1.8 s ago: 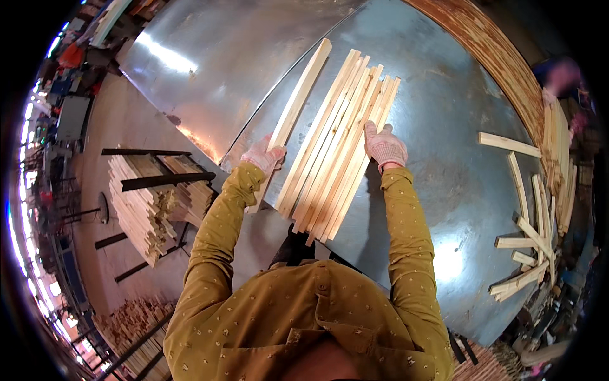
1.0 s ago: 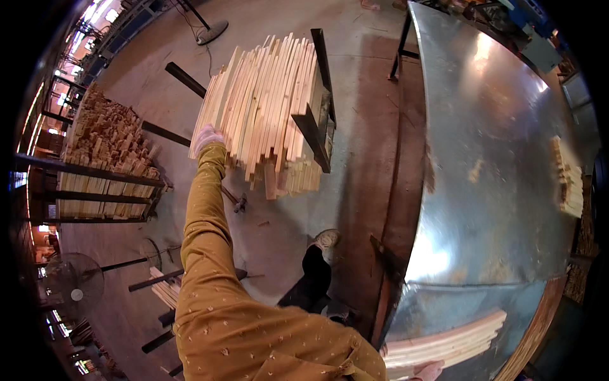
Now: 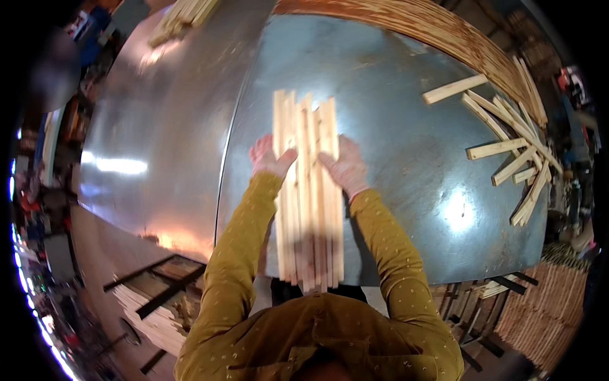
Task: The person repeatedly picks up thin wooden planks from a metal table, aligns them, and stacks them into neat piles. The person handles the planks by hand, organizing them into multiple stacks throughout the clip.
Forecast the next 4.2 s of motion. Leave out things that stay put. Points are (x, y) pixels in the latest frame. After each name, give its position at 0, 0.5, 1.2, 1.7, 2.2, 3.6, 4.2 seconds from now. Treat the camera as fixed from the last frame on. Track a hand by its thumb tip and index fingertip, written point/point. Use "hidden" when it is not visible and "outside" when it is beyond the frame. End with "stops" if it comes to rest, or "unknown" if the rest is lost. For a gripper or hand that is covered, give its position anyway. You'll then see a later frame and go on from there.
bundle of wooden planks: (308, 186) (292, 2) (252, 166) (169, 178) (162, 175) stops
small bunch of wooden planks: hidden hidden hidden hidden hidden (438, 171) (358, 181)
pale wooden plank: hidden hidden hidden hidden hidden (441, 118) (415, 179)
left hand: (286, 152)/(268, 136) (181, 10)/(207, 7) (238, 170)/(227, 166) (154, 184)/(149, 176) (293, 180)/(288, 164) (432, 228)/(417, 208) (383, 210)/(379, 210)
right hand: (324, 154)/(334, 133) (402, 24)/outside (270, 191)/(293, 156) (192, 203)/(196, 185) (434, 157)/(444, 150) (448, 176)/(460, 150) (402, 219)/(414, 198)

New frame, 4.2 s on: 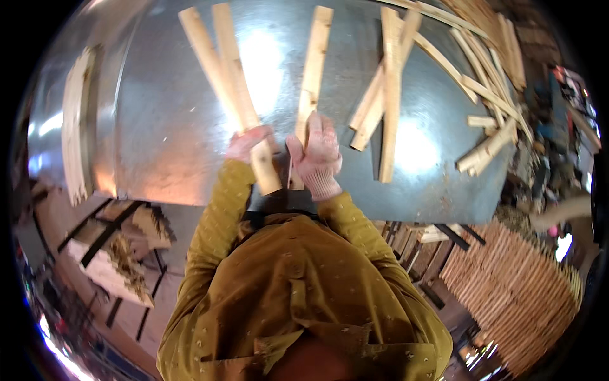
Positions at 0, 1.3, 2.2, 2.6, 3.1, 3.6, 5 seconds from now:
small bunch of wooden planks: (233, 95) (202, 84) stops
pale wooden plank: hidden (353, 62) (329, 33) outside stops
pale wooden plank: (391, 95) (418, 112) (414, 103) (414, 103) (401, 98) (422, 75) (312, 49)
pale wooden plank: hidden hidden (376, 86) (358, 99) (358, 99) (384, 83) (327, 186)
pale wooden plank: hidden hidden (417, 10) (417, 10) (401, 12) (386, 77) hidden
left hand: (263, 128)/(266, 129) (349, 129)/(336, 97) (355, 109)/(335, 79) (347, 22)/(337, 7) (414, 19)/(408, 8) (375, 121)/(362, 83) (339, 158)/(319, 125)
right hand: (289, 140)/(307, 118) (425, 127)/(442, 110) (335, 132)/(332, 122) outside (405, 125)/(429, 121) (428, 99)/(450, 102) (339, 87)/(361, 62)

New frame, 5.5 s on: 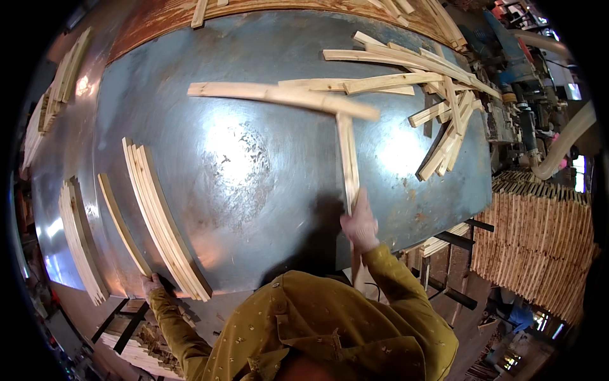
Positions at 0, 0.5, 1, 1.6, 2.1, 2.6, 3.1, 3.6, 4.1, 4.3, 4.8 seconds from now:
pale wooden plank: (351, 186) (395, 212) (401, 59) hidden hidden hidden hidden hidden hidden hidden hidden
pale wooden plank: (284, 96) (285, 120) (194, 148) (169, 209) (169, 209) (169, 209) (169, 209) (169, 209) hidden hidden hidden
pale wooden plank: hidden hidden hidden (261, 115) (221, 151) (138, 193) (136, 215) (126, 228) (142, 247) stops
bark-edged wooden plank: hidden hidden hidden hidden (310, 105) (280, 107) (282, 101) outside outside outside hidden
pale wooden plank: hidden hidden hidden hidden hidden (393, 87) (393, 87) (393, 87) (255, 111) (302, 136) (308, 97)
pale wooden plank: (343, 86) (343, 86) (343, 86) (343, 86) (343, 86) (343, 86) (343, 86) (343, 86) (343, 86) (343, 86) (382, 106)
left hand: (151, 274)/(138, 273) (256, 130)/(262, 106) (204, 209)/(189, 209) (257, 144)/(236, 120) (234, 220)/(225, 212) (169, 247)/(157, 246) (161, 270)/(156, 265) (159, 283)/(139, 277) (279, 179)/(267, 165) (318, 153)/(319, 152) (320, 105)/(285, 112)
right hand: (348, 213)/(365, 187) (414, 241)/(419, 215) (396, 90)/(401, 90) (306, 125)/(302, 117) (334, 93)/(326, 75) (311, 153)/(320, 118) (292, 142)/(275, 147) (307, 113)/(295, 98) (201, 176)/(203, 147) (314, 98)/(322, 76) (336, 128)/(343, 128)

